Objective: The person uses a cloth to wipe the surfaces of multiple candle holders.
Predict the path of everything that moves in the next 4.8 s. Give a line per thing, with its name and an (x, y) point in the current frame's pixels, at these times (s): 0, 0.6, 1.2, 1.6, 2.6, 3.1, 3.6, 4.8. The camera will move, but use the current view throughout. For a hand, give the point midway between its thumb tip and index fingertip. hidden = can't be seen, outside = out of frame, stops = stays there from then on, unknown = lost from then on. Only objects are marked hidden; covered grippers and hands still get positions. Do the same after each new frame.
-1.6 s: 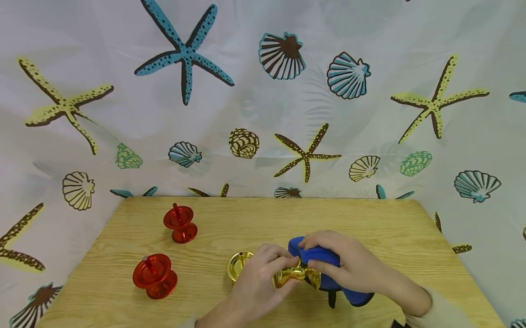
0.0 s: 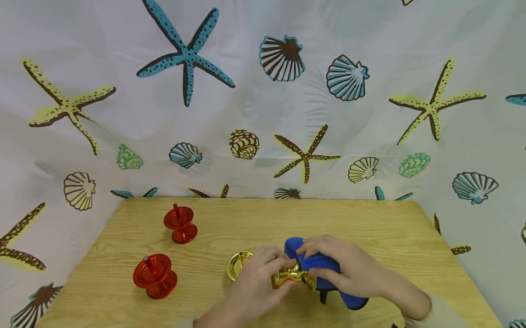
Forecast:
gold candle holder: (294, 273) (291, 269) (280, 245) (283, 235) (296, 255) (298, 258) (298, 259) (296, 254)
blue cloth with black trim: (322, 266) (331, 271) (326, 265) (314, 272) (319, 281) (324, 283) (323, 288) (324, 282)
left hand: (280, 263) (276, 259) (269, 241) (273, 229) (280, 236) (283, 237) (281, 238) (276, 236)
right hand: (288, 254) (302, 231) (311, 226) (300, 230) (300, 236) (299, 239) (296, 248) (297, 242)

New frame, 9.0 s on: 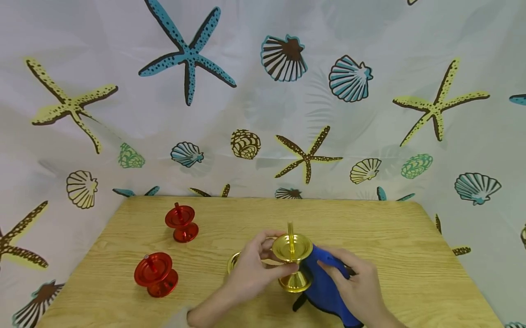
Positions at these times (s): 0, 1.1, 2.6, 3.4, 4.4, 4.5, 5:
gold candle holder: (293, 261) (242, 220) (248, 227) stops
blue cloth with black trim: (327, 286) (338, 282) stops
left hand: (276, 240) (232, 207) (234, 215) (197, 216) (174, 213) (172, 214) (182, 212)
right hand: (298, 247) (319, 243) stops

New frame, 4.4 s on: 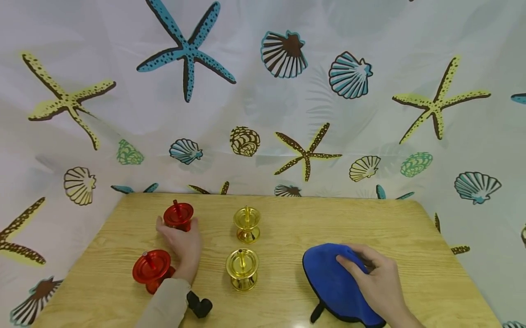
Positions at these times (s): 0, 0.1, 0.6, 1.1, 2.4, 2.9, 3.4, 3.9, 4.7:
blue cloth with black trim: (336, 282) (337, 282) (338, 281) (338, 280) (329, 264) (330, 266) (335, 280) (319, 262) (310, 266)
red candle holder: (179, 219) (179, 218) (189, 218) (201, 211) (262, 232) (282, 250) (290, 261) stops
left hand: (172, 211) (171, 212) (181, 210) (192, 204) (251, 219) (271, 236) (278, 246) (281, 250) (281, 251)
right hand: (317, 243) (317, 244) (318, 243) (318, 241) (313, 228) (308, 227) (298, 234) (287, 251) (287, 260)

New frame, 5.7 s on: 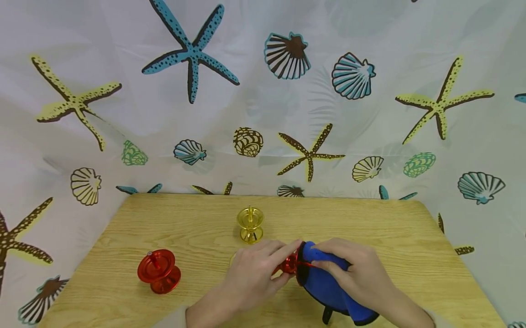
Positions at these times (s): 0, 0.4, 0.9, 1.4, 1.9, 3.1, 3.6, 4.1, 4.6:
blue cloth with black trim: (330, 283) (310, 261) (309, 254) (316, 266) (324, 276) (325, 271) (308, 257) (310, 292) (308, 286)
red candle holder: (292, 263) (288, 263) (286, 265) (286, 260) (283, 260) stops
left hand: (281, 249) (279, 249) (278, 252) (275, 246) (271, 247) stops
right hand: (294, 248) (284, 253) (285, 263) (296, 255) (297, 255) (303, 235) (288, 253) (279, 251) (281, 257)

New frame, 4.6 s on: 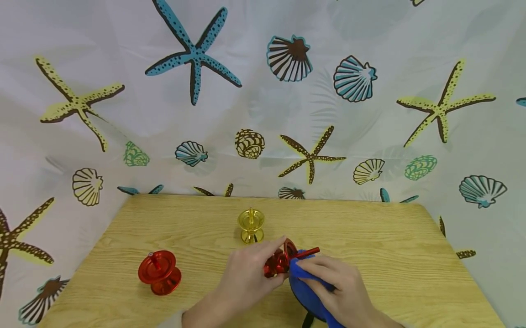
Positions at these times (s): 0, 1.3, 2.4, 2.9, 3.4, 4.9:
blue cloth with black trim: (309, 288) (315, 280) (307, 284) (322, 278) (309, 281) (319, 278)
right hand: (282, 259) (296, 252) (287, 259) (308, 243) (296, 256) (304, 252)

